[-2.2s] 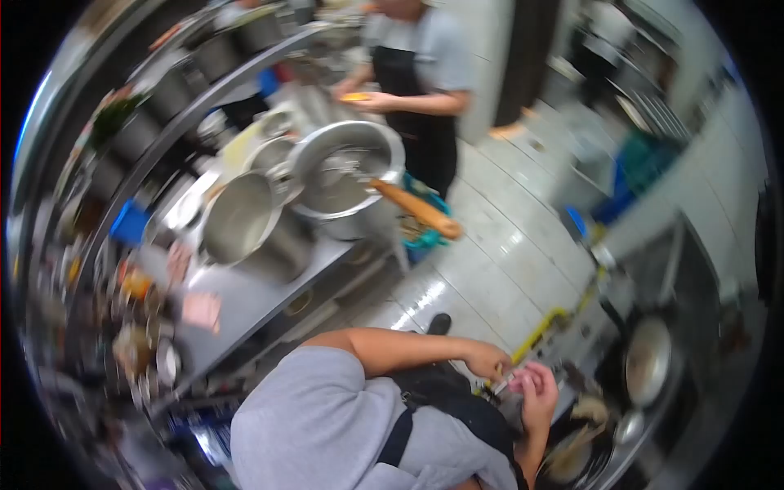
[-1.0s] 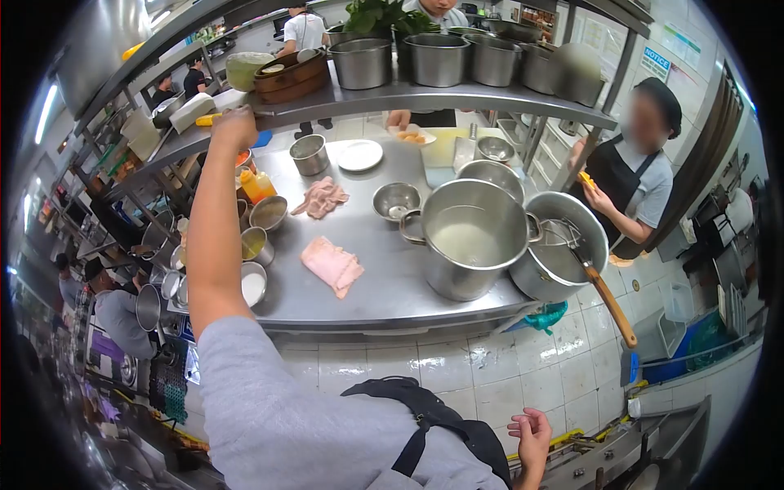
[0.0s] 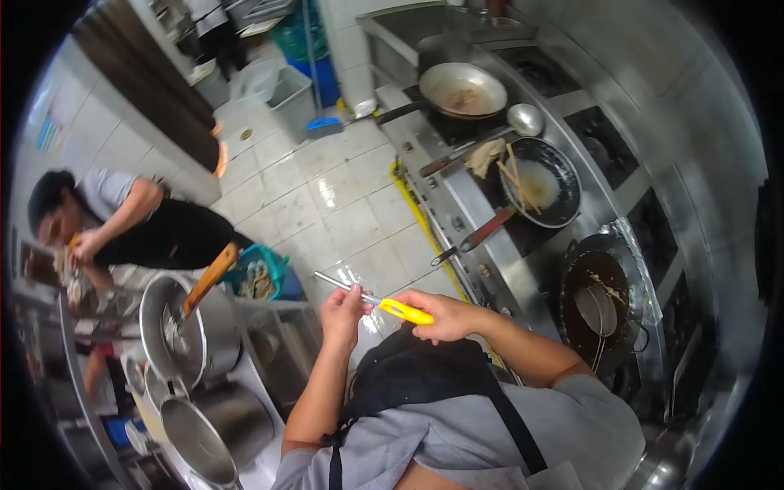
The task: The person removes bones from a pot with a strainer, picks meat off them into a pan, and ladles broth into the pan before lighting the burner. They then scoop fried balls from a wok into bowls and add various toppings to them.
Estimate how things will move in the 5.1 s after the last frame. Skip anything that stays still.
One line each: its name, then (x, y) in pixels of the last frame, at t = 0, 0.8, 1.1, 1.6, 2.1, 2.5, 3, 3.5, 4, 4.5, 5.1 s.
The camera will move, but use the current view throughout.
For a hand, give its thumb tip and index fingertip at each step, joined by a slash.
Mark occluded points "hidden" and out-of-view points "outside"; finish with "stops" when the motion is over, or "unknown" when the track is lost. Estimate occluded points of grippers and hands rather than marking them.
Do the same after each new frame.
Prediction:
yellow utility lighter: (385, 305) (468, 126) (457, 121) (459, 127) (461, 131) (458, 142) (474, 130) (413, 79) (362, 84) (321, 119) (87, 314)
long steel ladle with wooden handle: (485, 142) (485, 142) (485, 142) (485, 142) (485, 142) (485, 142) (485, 142) (485, 142) (485, 142) (448, 67) (264, 94)
left hand: (355, 287)/(360, 292) (394, 141)/(401, 151) (411, 142)/(410, 151) (414, 152)/(415, 158) (409, 144)/(411, 152) (405, 143)/(409, 152) (394, 135)/(399, 149) (400, 79)/(403, 80) (381, 98)/(379, 104) (343, 135)/(342, 136) (107, 329)/(89, 316)
right hand: (417, 335)/(393, 307) (475, 140)/(474, 128) (460, 127)/(461, 120) (455, 130)/(457, 120) (452, 135)/(457, 128) (443, 144)/(452, 140) (457, 133)/(468, 128) (412, 97)/(420, 95) (434, 157)/(438, 175) (460, 124)/(464, 131) (396, 155)/(403, 158)

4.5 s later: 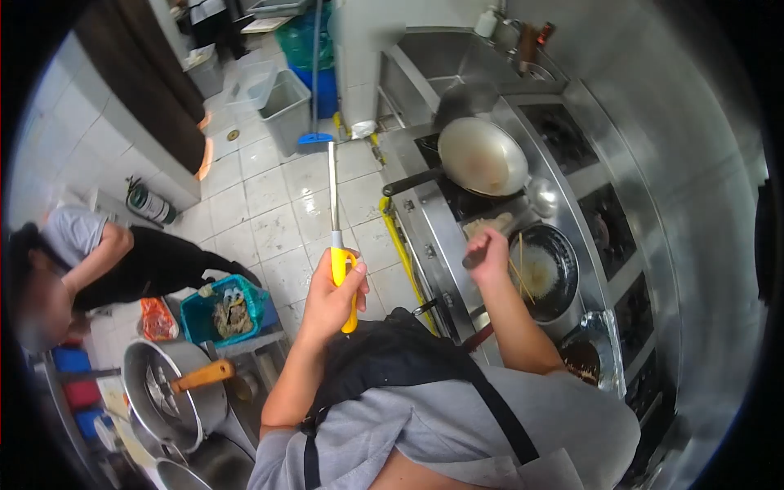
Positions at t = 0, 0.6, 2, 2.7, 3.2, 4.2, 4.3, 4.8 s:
yellow utility lighter: (338, 252) (120, 465) hidden hidden hidden hidden hidden hidden
long steel ladle with wooden handle: (514, 222) (410, 169) (257, 255) (260, 205) (217, 193) (129, 209) (127, 213) (110, 242)
left hand: (362, 266)/(359, 259) (145, 489)/(120, 477) unknown
right hand: (483, 226)/(488, 237) (416, 281)/(423, 284) (251, 279)/(263, 277) (241, 198)/(250, 197) (192, 178)/(198, 175) (109, 183)/(121, 181) (107, 184)/(116, 181) (92, 203)/(96, 203)

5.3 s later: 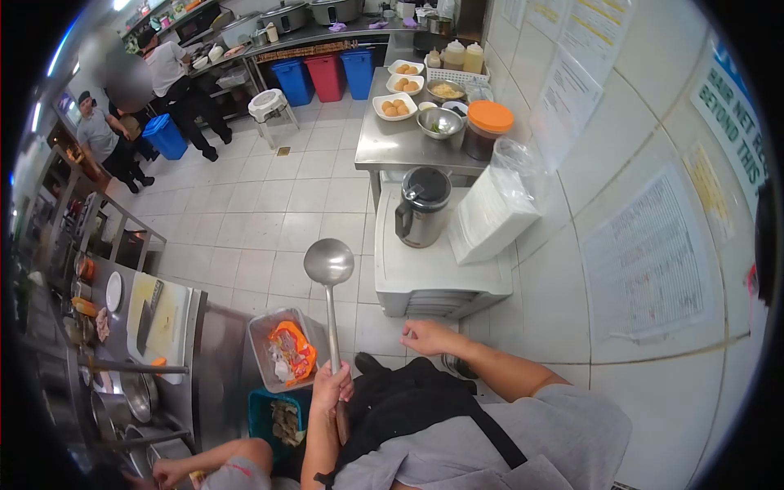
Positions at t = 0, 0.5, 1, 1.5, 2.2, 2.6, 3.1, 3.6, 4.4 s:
long steel ladle with wooden handle: (332, 325) (284, 255) (266, 209) (275, 145) (286, 116) (292, 99) (280, 103) (284, 98) (332, 74)
pinch of pale yellow shredded strips: hidden hidden hidden hidden (439, 69) (334, 71) (309, 99) (306, 79) (358, 63)
left hand: (346, 364)/(343, 367) (291, 292)/(289, 292) (262, 239)/(261, 240) (266, 164)/(265, 165) (273, 132)/(272, 134) (278, 113)/(277, 115) (267, 118)/(266, 120) (264, 112)/(265, 113) (307, 81)/(308, 84)
right hand: (401, 341)/(407, 334) (344, 246)/(351, 240) (426, 90)/(431, 86) (444, 85)/(449, 83) (438, 70)/(443, 72) (340, 69)/(341, 71) (314, 96)/(315, 95) (322, 75)/(326, 76) (471, 78)/(478, 78)

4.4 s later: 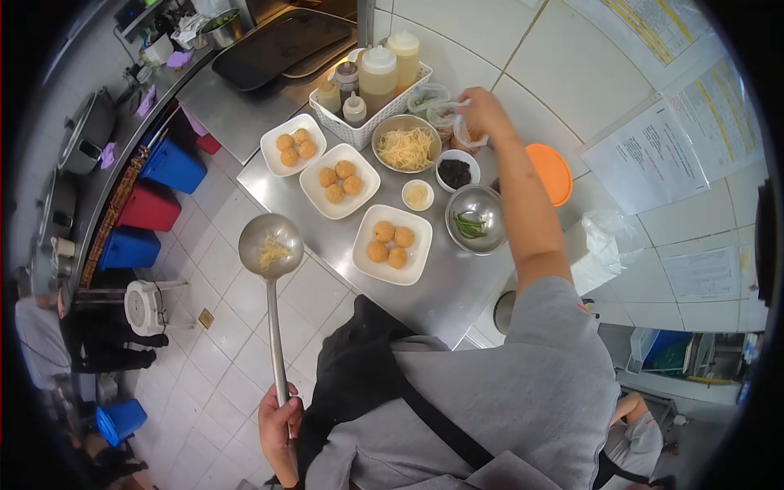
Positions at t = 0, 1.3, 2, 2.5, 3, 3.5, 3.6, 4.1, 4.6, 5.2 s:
long steel ladle with wooden handle: (276, 326) (280, 305) (379, 219) (405, 169) (416, 152) (392, 210) (394, 225) (382, 212) (395, 204) (418, 203)
pinch of pale yellow shredded strips: (272, 251) (287, 225) (414, 149) (434, 117) hidden hidden hidden hidden hidden hidden
pinch of brown dried topping: hidden hidden hidden (450, 98) (447, 105) (410, 158) (404, 174) (396, 163) (422, 153) (455, 142)
left hand: (297, 398)/(293, 392) (294, 386)/(290, 379) (369, 289)/(364, 286) (410, 203)/(394, 214) (419, 181)/(400, 192) (407, 241)/(398, 249) (408, 249)/(400, 254) (402, 237)/(390, 245) (412, 219)/(414, 229) (415, 249)/(408, 259)
right hand: (456, 111)/(458, 101) (445, 129)/(443, 123) (452, 119)/(448, 113) (452, 104)/(447, 99) (449, 103)/(444, 95) (451, 115)/(449, 113) (447, 118)/(445, 115) (453, 115)/(452, 112) (434, 125)/(437, 125) (465, 117)/(461, 112)

